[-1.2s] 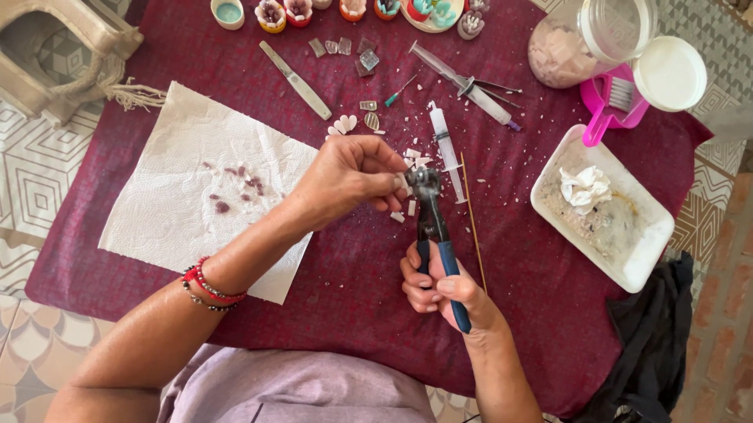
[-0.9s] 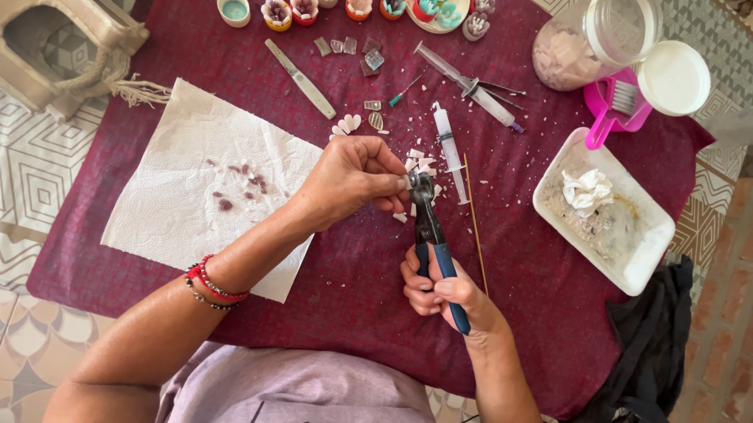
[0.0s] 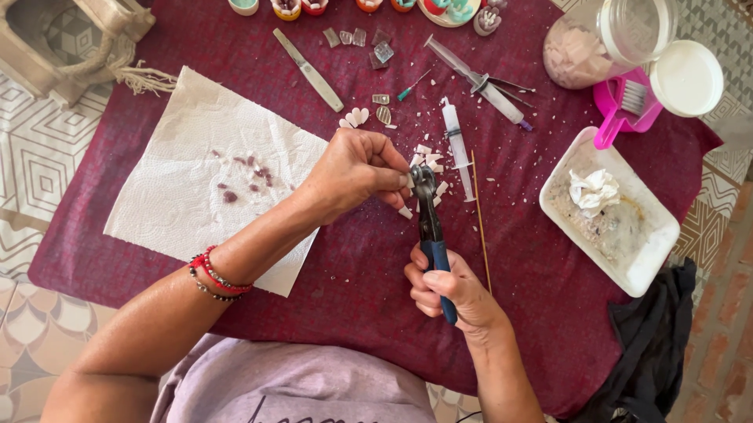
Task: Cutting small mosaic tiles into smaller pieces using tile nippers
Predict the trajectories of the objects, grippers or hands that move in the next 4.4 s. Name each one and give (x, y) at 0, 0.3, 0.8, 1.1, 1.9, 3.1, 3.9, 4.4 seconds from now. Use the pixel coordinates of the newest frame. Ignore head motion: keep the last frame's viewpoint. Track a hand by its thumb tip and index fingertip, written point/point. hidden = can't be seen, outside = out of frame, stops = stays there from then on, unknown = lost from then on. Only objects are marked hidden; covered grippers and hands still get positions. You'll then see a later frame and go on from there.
right hand: (425, 279)/(416, 264) (438, 283)/(416, 263) (431, 285)/(418, 267) (427, 281)/(418, 265) (435, 282)/(417, 265) stops

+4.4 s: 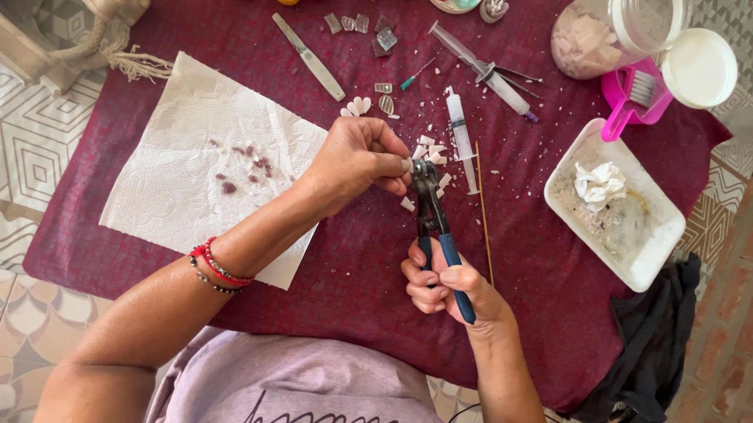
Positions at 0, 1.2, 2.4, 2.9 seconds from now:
blue-handled tile nippers: (435, 226) (433, 225) (459, 223) (460, 222)
left hand: (404, 168)/(410, 155) (405, 166)/(408, 154) (414, 167)/(422, 157) (424, 164)/(415, 157)
right hand: (442, 280)/(417, 261) (437, 277)/(412, 259) (450, 285)/(424, 251) (456, 281)/(432, 255)

